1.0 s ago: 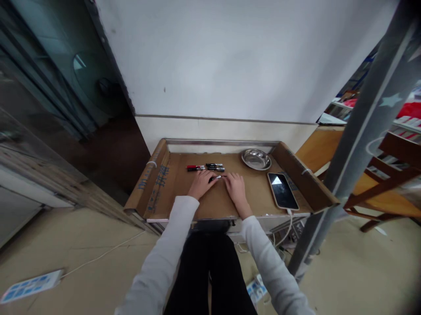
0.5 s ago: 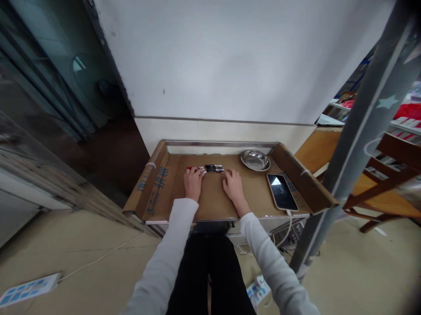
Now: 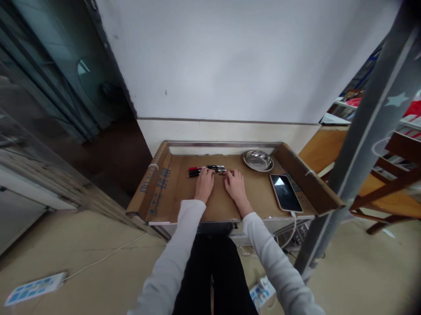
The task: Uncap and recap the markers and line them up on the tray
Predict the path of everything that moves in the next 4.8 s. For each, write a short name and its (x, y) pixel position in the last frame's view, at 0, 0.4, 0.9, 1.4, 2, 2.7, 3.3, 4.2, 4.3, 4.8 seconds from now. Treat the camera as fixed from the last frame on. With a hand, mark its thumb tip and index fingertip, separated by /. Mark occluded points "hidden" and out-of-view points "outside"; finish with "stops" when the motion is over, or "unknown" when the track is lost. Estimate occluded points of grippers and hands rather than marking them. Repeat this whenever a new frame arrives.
black marker: (217, 170) (217, 170) (217, 170) (218, 170) (218, 177) (201, 175) (198, 177) stops
left hand: (212, 175)/(214, 173) (214, 175)/(213, 175) (218, 176)/(220, 176) (218, 177)/(222, 169) (222, 179)/(221, 177) (207, 175)/(206, 172) (202, 179)/(206, 174) (218, 175)/(221, 173) (218, 175)/(221, 173) (219, 177)/(223, 170)

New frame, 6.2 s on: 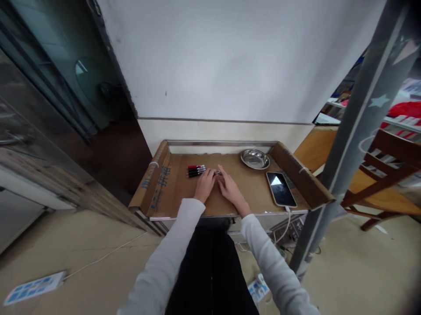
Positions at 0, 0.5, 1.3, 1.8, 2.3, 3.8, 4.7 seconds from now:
black marker: (216, 174) (198, 177) (196, 179) (197, 178) (218, 176) (217, 163) (217, 163)
left hand: (217, 175)/(219, 172) (202, 177)/(203, 174) (215, 184)/(219, 182) (199, 178)/(197, 176) (221, 179)/(222, 174) (209, 166)/(214, 165) (211, 163)/(210, 158)
right hand: (223, 180)/(220, 166) (226, 180)/(226, 169) (226, 180)/(223, 174) (226, 179)/(223, 174) (222, 171)/(218, 172) (222, 174)/(221, 172) (222, 165)/(221, 162)

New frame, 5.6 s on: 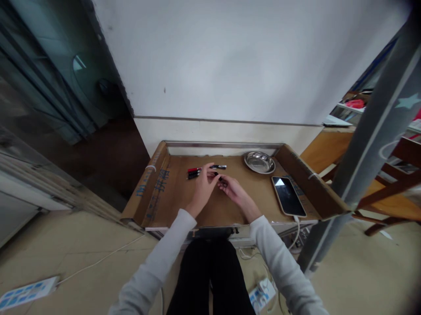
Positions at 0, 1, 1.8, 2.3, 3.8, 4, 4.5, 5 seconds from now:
black marker: (194, 177) (194, 177) (194, 177) (194, 177) (218, 176) (215, 174) (217, 174) (219, 173)
black marker: (218, 178) (221, 173) (219, 171) (219, 169) stops
left hand: (218, 176)/(216, 168) (215, 174)/(218, 174) (218, 174)/(220, 173) (216, 171)/(217, 170) (221, 176)/(221, 168) (205, 168)/(202, 163) (215, 178)/(216, 174) (216, 174)/(219, 175)
right hand: (221, 177)/(218, 176) (219, 181)/(212, 177) (225, 174)/(224, 172) (228, 171)/(226, 171) (220, 178)/(218, 176) (225, 178)/(222, 174) (220, 183)/(216, 180) (226, 181)/(225, 180)

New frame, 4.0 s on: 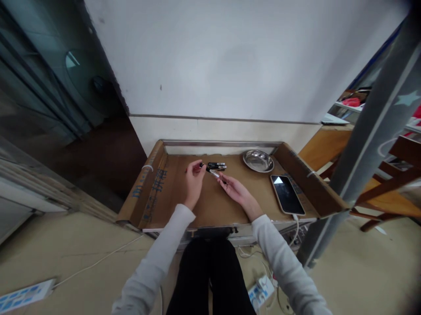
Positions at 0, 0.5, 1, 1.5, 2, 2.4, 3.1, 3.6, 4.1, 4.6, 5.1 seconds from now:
black marker: (193, 172) (193, 172) (193, 172) (193, 172) (197, 175) (200, 176) (221, 173) (216, 170) (215, 174) (222, 180) (222, 180)
left hand: (204, 167)/(200, 162) (214, 178)/(215, 173) (215, 174)/(218, 174) (218, 174)/(218, 173) (201, 172)/(201, 168) (196, 177)/(196, 175) (217, 171)/(214, 165) (207, 168)/(204, 164) (213, 173)/(211, 170) (211, 187)/(213, 183) (220, 174)/(221, 170)
right hand: (223, 177)/(221, 173) (219, 183)/(214, 179) (225, 180)/(224, 179) (225, 174)/(225, 173) (228, 174)/(226, 173) (223, 174)/(220, 171) (224, 174)/(221, 171) (230, 172)/(228, 168) (234, 171)/(235, 168) (230, 175)/(228, 174) (231, 175)/(229, 174)

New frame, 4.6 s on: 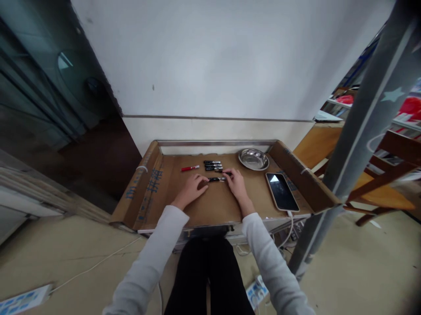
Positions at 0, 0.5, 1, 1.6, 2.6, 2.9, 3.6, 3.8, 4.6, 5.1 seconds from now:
red marker: (190, 168) (190, 168) (190, 168) (190, 168) (190, 168) (192, 167) (199, 170) (213, 171) (212, 181) (212, 177)
left hand: (206, 186)/(208, 183) (215, 173)/(216, 169) (214, 174)/(215, 172) (216, 179)/(217, 179) (210, 176)/(211, 174) (192, 171)/(192, 164) (195, 172)/(198, 169) (211, 172)/(209, 161) (208, 182)/(208, 180) (206, 179)/(208, 175)
right hand: (225, 174)/(223, 173) (226, 174)/(224, 173) (225, 174)/(223, 173) (221, 177)/(219, 176) (218, 176)/(216, 175) (218, 175)/(218, 174) (219, 171)/(218, 165) (218, 167)/(213, 169) (232, 173)/(233, 167) (216, 185)/(213, 172)

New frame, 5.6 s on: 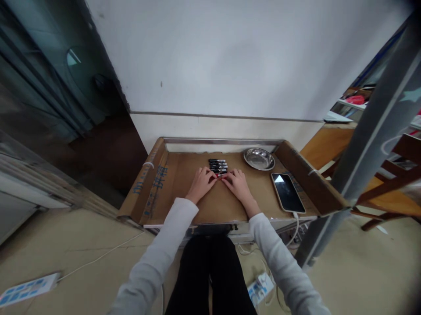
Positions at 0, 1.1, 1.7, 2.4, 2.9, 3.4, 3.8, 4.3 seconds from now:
left hand: (216, 180)/(216, 178) (194, 174)/(195, 168) (212, 181)/(214, 179) (214, 180)/(214, 180) (211, 173)/(214, 170) (212, 174)/(216, 172) (214, 176)/(216, 172) (220, 184)/(220, 177)
right hand: (223, 179)/(223, 177) (236, 175)/(236, 169) (233, 177)/(231, 173) (227, 181)/(227, 179) (226, 177)/(221, 175) (225, 174)/(220, 171) (222, 175)/(217, 171) (233, 173)/(229, 171)

